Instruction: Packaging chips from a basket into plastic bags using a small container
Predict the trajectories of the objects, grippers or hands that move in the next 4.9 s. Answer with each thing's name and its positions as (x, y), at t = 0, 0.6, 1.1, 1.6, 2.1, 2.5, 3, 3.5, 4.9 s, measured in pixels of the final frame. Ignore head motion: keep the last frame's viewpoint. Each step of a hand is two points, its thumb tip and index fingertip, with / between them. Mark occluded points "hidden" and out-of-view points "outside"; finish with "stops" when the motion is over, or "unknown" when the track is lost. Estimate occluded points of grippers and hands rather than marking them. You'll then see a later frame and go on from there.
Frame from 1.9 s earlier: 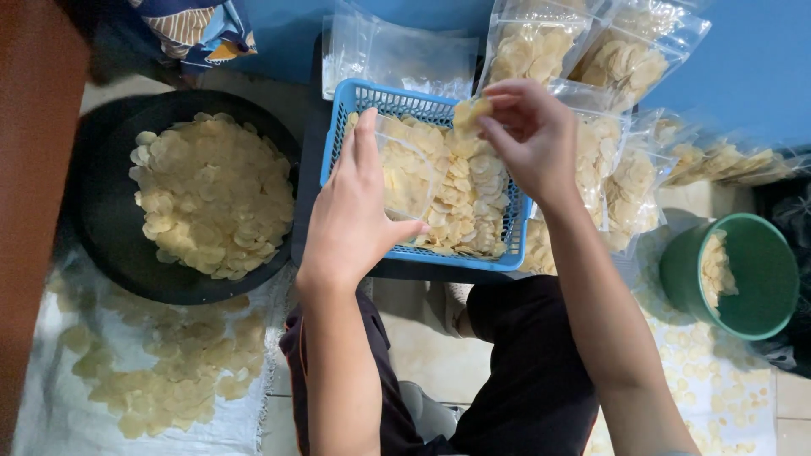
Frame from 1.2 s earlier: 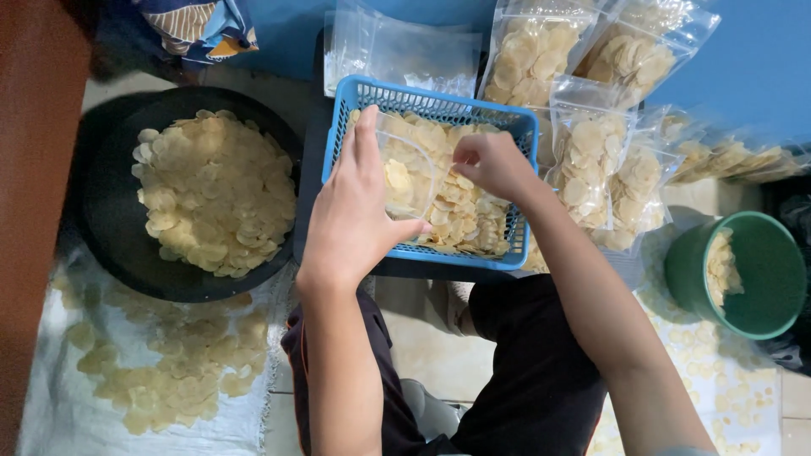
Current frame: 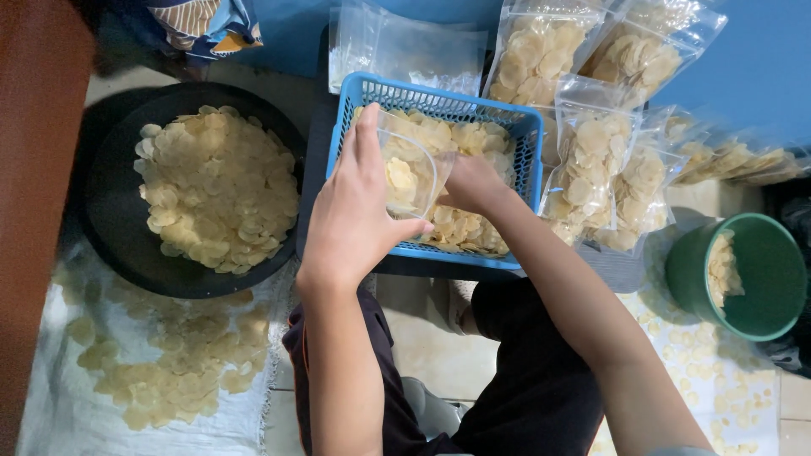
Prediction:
round yellow chip: hidden (465, 122) (405, 173) hidden hidden hidden hidden hidden hidden
round yellow chip: hidden hidden hidden hidden hidden hidden (449, 113) (403, 174) hidden
right hand: (446, 200)/(435, 165) (473, 112)/(468, 88) (485, 120)/(478, 109) (432, 185)/(439, 168) (468, 163)/(459, 149) (429, 172)/(427, 163) (455, 118)/(489, 69) (475, 113)/(481, 86) (439, 160)/(441, 144)

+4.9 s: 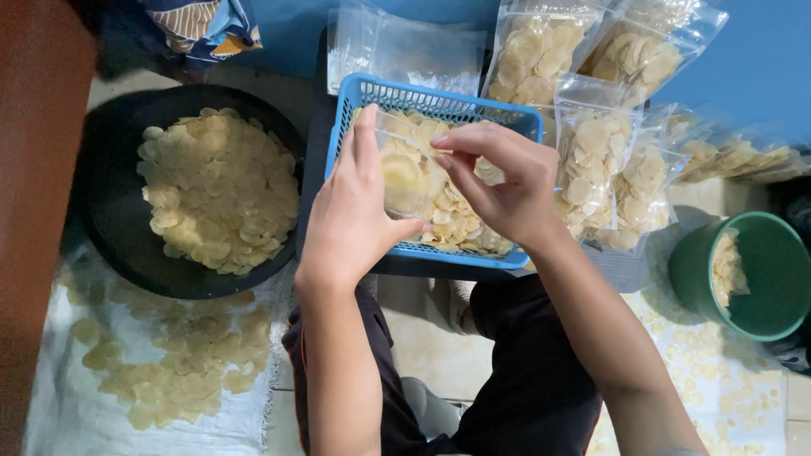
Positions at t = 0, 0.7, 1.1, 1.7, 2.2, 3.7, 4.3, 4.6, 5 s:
round yellow chip: hidden hidden hidden hidden (434, 145) (404, 165) stops
right hand: (436, 159)/(438, 143) (430, 184)/(431, 164) (425, 183)/(431, 170) (399, 194)/(395, 162) (429, 154)/(422, 147) (455, 182)/(465, 172) (475, 173)/(472, 163) (475, 157)/(474, 156) (440, 181)/(439, 168)

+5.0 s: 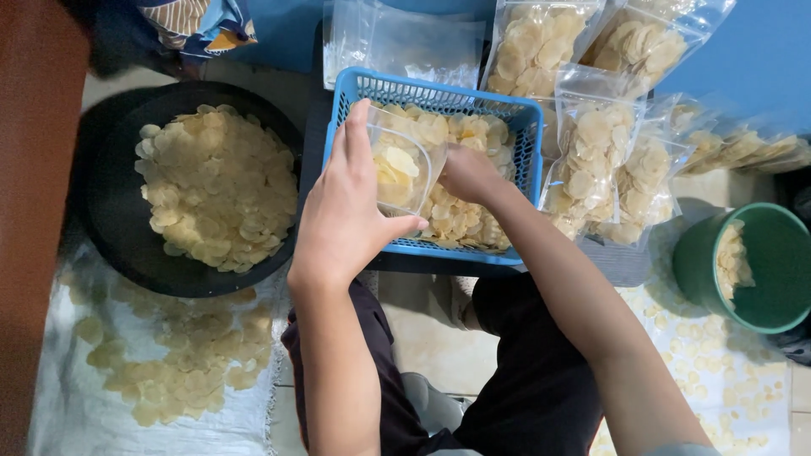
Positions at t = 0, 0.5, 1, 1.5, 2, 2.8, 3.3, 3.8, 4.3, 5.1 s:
round yellow chip: hidden (453, 123) (403, 164) (405, 164) (404, 165) (404, 165) hidden hidden hidden hidden
round yellow chip: hidden hidden hidden hidden hidden hidden (455, 139) (403, 166) stops
right hand: (440, 178)/(439, 164) (449, 135)/(454, 122) (466, 134)/(461, 125) (484, 157)/(488, 154) (485, 155)/(485, 148) (494, 152)/(492, 149) (444, 149)/(454, 131) (496, 161)/(493, 160) (501, 153)/(508, 152) (471, 193)/(481, 166)

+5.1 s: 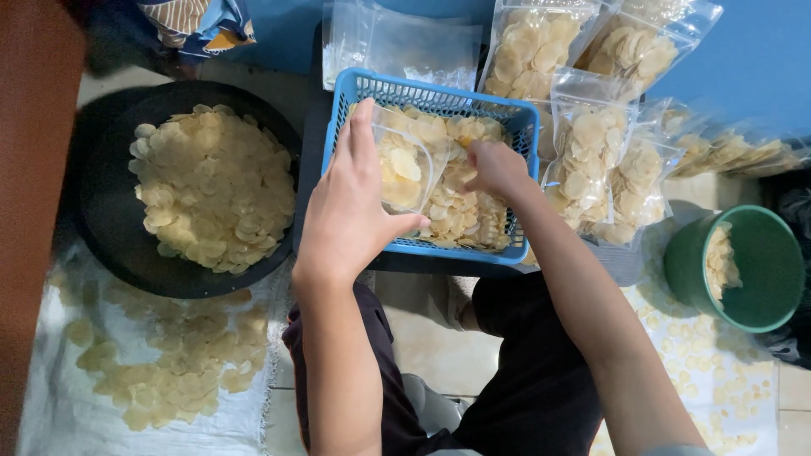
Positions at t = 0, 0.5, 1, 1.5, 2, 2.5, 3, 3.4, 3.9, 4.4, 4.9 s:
round yellow chip: hidden (474, 121) (401, 161) hidden hidden hidden hidden hidden hidden hidden hidden
round yellow chip: hidden hidden hidden hidden hidden hidden (456, 133) (427, 139) (388, 170) hidden hidden
right hand: (468, 194)/(478, 167) (475, 118)/(474, 119) (464, 135)/(459, 124) (452, 202)/(443, 189) (474, 170)/(472, 168) (466, 177)/(468, 164) (459, 144)/(464, 142) (440, 146)/(439, 130) (471, 143)/(469, 132) (465, 138)/(462, 135) (473, 132)/(469, 127)

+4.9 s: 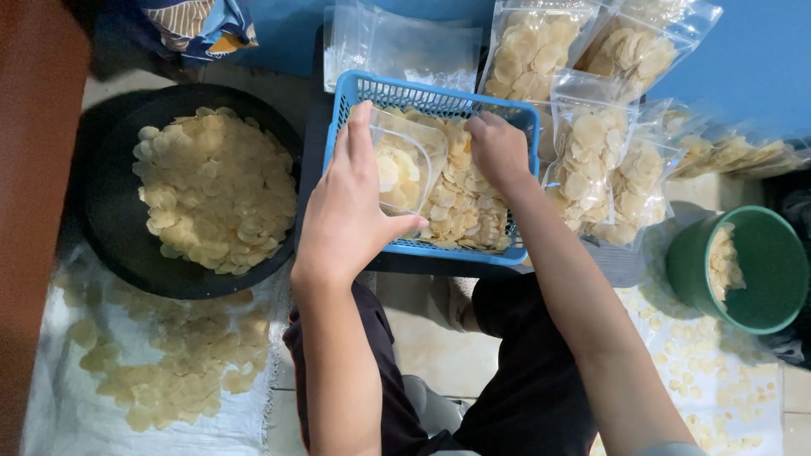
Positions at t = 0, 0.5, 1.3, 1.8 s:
right hand: (475, 133)/(471, 129) (465, 160)/(454, 136) (470, 155)/(461, 137) (469, 91)/(477, 66)

